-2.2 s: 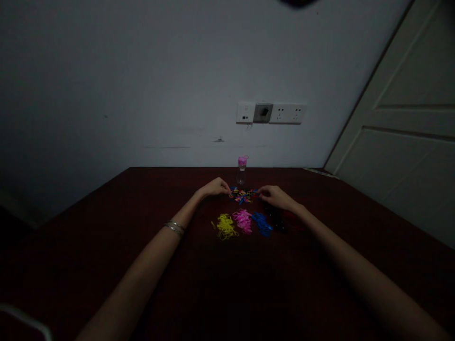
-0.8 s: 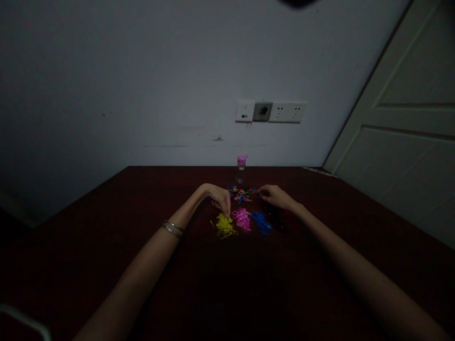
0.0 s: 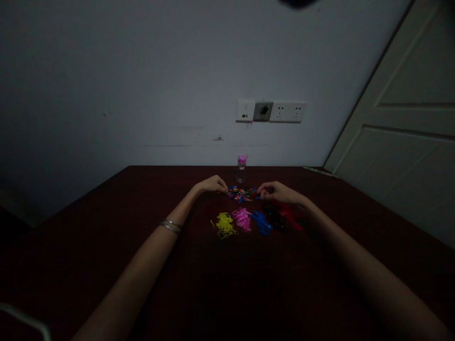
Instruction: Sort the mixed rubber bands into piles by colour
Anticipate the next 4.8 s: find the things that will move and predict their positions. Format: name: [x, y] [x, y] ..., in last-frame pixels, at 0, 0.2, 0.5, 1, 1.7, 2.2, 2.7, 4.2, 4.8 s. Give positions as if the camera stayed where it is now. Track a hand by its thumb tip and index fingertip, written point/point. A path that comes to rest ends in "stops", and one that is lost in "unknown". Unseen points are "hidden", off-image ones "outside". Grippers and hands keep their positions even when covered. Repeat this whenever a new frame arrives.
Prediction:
pink rubber band: [262, 193] [261, 203] [263, 198] [262, 198] [262, 198] [259, 196] [249, 213] hidden hidden
left hand: [226, 192]/[227, 193] [223, 192]/[224, 193] [226, 196]/[228, 196] [227, 198]/[229, 199] [235, 197]/[236, 199] [251, 207]/[254, 209] [244, 211]/[247, 212] [220, 180]/[222, 180] [221, 184]/[225, 185]
right hand: [265, 198]/[258, 196] [268, 207]/[259, 205] [267, 200]/[261, 200] [267, 200]/[261, 200] [267, 199]/[262, 199] [266, 198]/[259, 200] [261, 210]/[248, 216] [253, 200]/[246, 199] [239, 208]/[231, 205]

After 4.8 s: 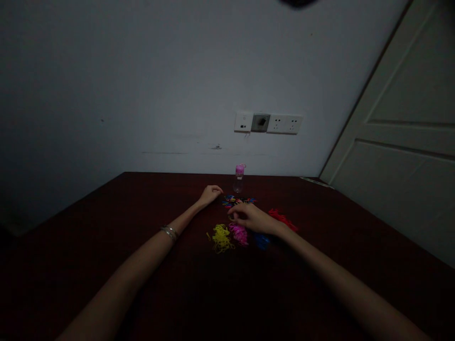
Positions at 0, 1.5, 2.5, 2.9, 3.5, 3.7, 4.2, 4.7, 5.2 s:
red rubber band: hidden hidden hidden hidden [258, 201] [254, 200] [266, 199] [273, 203] hidden
left hand: [219, 193]/[223, 194] [232, 211]/[234, 213] [234, 199]/[234, 200] [232, 198]/[232, 199] [232, 198]/[231, 199] [231, 198]/[231, 199] [230, 198]/[230, 200] [228, 205]/[229, 206] [232, 210]/[232, 209]
right hand: [237, 220]/[229, 216] [266, 203]/[261, 202] [256, 209]/[249, 204] [256, 207]/[254, 208] [261, 205]/[257, 203] [260, 206]/[254, 201] [275, 202]/[266, 199] [277, 203]/[273, 203] [265, 201]/[262, 203]

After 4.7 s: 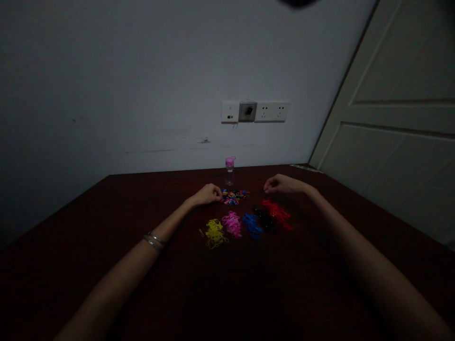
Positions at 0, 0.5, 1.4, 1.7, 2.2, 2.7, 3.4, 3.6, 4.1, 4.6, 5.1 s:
yellow rubber band: hidden hidden hidden hidden hidden [227, 199] [220, 202] [213, 211] [209, 221] hidden hidden
pink rubber band: hidden hidden hidden hidden hidden [230, 200] [237, 198] [238, 197] [236, 213] hidden hidden
left hand: [221, 199]/[222, 200] [225, 204]/[225, 203] [225, 196]/[227, 197] [227, 198]/[228, 199] [229, 199]/[229, 200] [228, 198]/[229, 199] [219, 203]/[218, 204] [210, 213]/[209, 213] [209, 221]/[208, 221] [220, 198]/[219, 198] [219, 203]/[219, 203]
right hand: [269, 193]/[265, 193] [257, 192]/[254, 194] [245, 194]/[239, 192] [237, 201]/[228, 194] [232, 202]/[229, 201] [230, 202]/[228, 203] [237, 200]/[235, 202] [241, 200]/[238, 202] [242, 213]/[237, 214] [254, 196]/[248, 197] [252, 196]/[245, 195]

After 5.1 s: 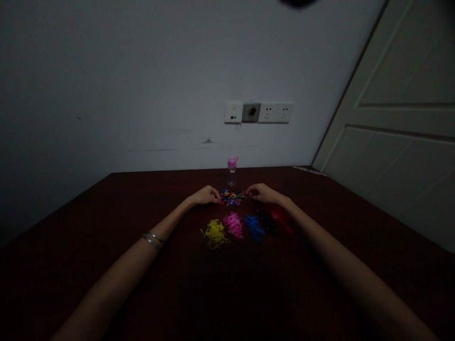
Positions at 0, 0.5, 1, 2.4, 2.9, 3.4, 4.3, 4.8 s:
red rubber band: hidden [220, 199] [218, 204] [269, 205] hidden hidden hidden hidden
yellow rubber band: hidden [248, 194] [246, 193] [271, 188] [244, 203] [232, 211] hidden hidden
left hand: [220, 203]/[220, 203] [219, 199]/[220, 200] [218, 205]/[218, 206] [266, 203]/[267, 205] [236, 185]/[237, 186] [229, 188]/[229, 189] [227, 191]/[229, 192] [223, 201]/[224, 201]
right hand: [254, 197]/[246, 196] [255, 194]/[247, 194] [254, 196]/[245, 193] [276, 190]/[269, 188] [254, 205]/[242, 204] [239, 213]/[229, 210] [270, 210]/[263, 197] [265, 195]/[262, 193]

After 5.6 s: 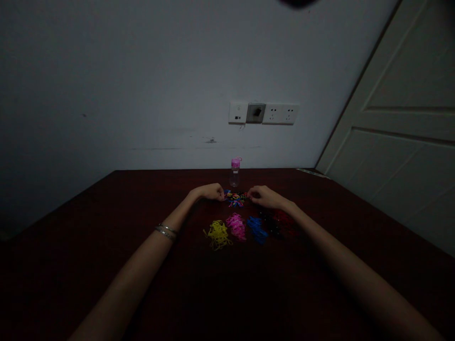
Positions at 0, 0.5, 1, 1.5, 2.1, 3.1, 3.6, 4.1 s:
pink rubber band: hidden [228, 200] [233, 211] hidden hidden hidden hidden hidden
left hand: [221, 201]/[223, 202] [224, 202]/[227, 204] [233, 212]/[234, 213] [229, 197]/[229, 200] [230, 197]/[230, 200] [238, 204]/[240, 204] [239, 207]/[242, 207] [238, 207]/[239, 208]
right hand: [254, 199]/[247, 199] [255, 198]/[248, 197] [247, 202]/[245, 202] [245, 203]/[245, 205] [244, 202]/[243, 204] [269, 195]/[268, 195] [276, 198]/[271, 200] [268, 200]/[263, 202]

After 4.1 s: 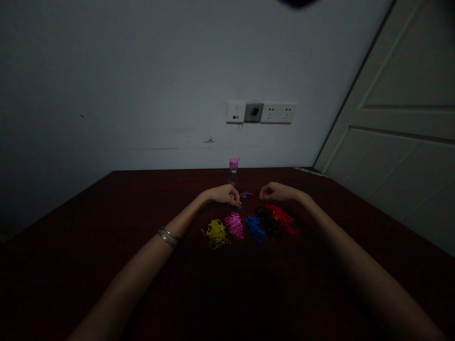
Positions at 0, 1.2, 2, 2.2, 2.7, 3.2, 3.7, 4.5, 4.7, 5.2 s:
pink rubber band: hidden [226, 200] [228, 205] [233, 215] hidden hidden hidden hidden hidden hidden
yellow rubber band: hidden hidden hidden hidden hidden [235, 198] [241, 201] stops
left hand: [237, 207]/[238, 208] [224, 203]/[225, 201] [227, 207]/[228, 207] [233, 215]/[233, 215] [229, 203]/[228, 204] [225, 201]/[226, 202] [221, 201]/[223, 199] [216, 198]/[218, 199] [217, 198]/[218, 199] [217, 206]/[217, 210]
right hand: [267, 199]/[262, 201] [258, 212]/[251, 211] [251, 203]/[245, 204] [242, 205]/[238, 204] [239, 203]/[234, 200] [243, 202]/[235, 199] [248, 206]/[240, 204] [251, 205]/[244, 205] [251, 204]/[244, 205] [245, 203]/[244, 203]

